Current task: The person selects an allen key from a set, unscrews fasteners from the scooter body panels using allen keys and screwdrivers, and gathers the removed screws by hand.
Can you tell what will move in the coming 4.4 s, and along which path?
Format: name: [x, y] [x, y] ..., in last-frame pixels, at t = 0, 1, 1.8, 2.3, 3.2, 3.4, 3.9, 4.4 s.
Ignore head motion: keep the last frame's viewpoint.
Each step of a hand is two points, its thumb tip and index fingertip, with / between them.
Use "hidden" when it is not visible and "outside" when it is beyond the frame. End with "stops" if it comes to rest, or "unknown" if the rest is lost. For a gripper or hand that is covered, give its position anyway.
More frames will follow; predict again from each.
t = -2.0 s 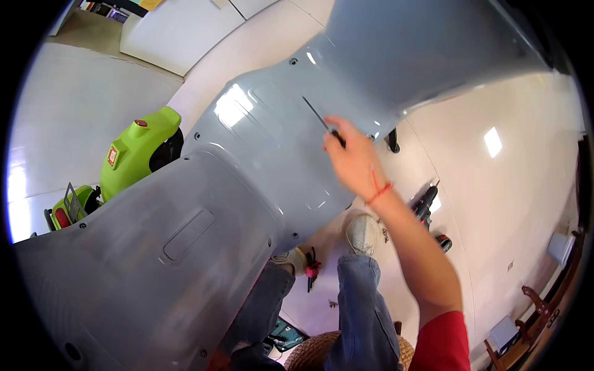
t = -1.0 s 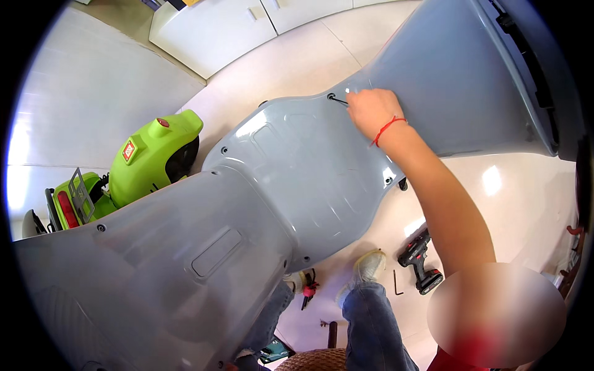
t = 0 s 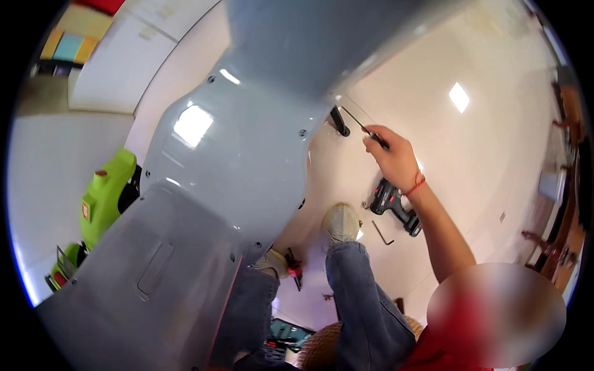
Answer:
black-handled screwdriver: [366, 130] [360, 111] [327, 170] [334, 215] [266, 266] [264, 265] [267, 273] [272, 274]
black-handled screwdriver: hidden hidden [209, 355] outside outside outside outside [240, 364]
left hand: outside/[229, 370] [207, 365]/[203, 354] outside/[202, 359] outside/[209, 364] outside/[223, 364] outside/[224, 363] outside/[225, 359] [235, 367]/[231, 355]
right hand: [367, 143]/[365, 131] [358, 130]/[358, 115] [331, 174]/[323, 165] [338, 218]/[329, 211] [277, 276]/[273, 264] [283, 272]/[271, 259] [284, 274]/[272, 264] [290, 275]/[278, 267]

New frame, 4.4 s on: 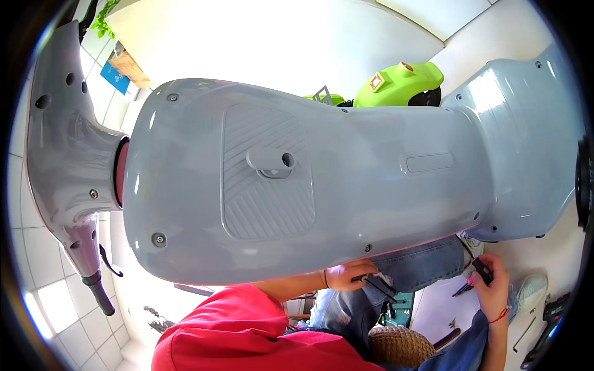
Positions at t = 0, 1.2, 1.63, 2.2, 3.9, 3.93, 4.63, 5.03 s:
left hand: [363, 279]/[376, 271] [359, 278]/[373, 271] [360, 277]/[377, 267] [375, 281]/[389, 269] [369, 284]/[383, 274] [369, 284]/[383, 274] [357, 279]/[373, 274] [357, 276]/[372, 271]
right hand: [480, 274]/[483, 259] [479, 292]/[480, 288] [491, 282]/[491, 280] [501, 271]/[503, 267] [493, 273]/[497, 265] stops

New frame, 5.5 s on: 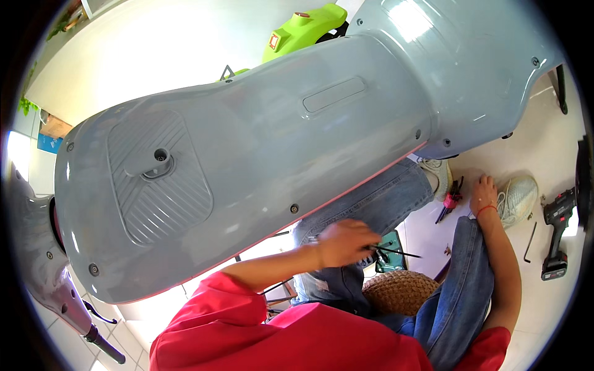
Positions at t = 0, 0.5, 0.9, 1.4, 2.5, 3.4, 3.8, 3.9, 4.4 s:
black-handled screwdriver: [382, 249] [437, 211] [445, 197] [450, 187] [468, 187] [481, 172] stops
left hand: [370, 251]/[381, 239] [444, 216]/[441, 222] [451, 205]/[447, 210] [452, 203]/[447, 205] [467, 201]/[454, 206] [519, 188]/[525, 179] [529, 192]/[533, 185] [529, 190]/[534, 184] [530, 183]/[537, 175]
right hand: [477, 196]/[478, 188] [451, 208]/[446, 202] [452, 191]/[455, 182] [464, 196]/[466, 192] [524, 230]/[528, 218] [530, 216]/[534, 214] [542, 218]/[525, 209] [544, 211]/[526, 202] [540, 240]/[549, 234]

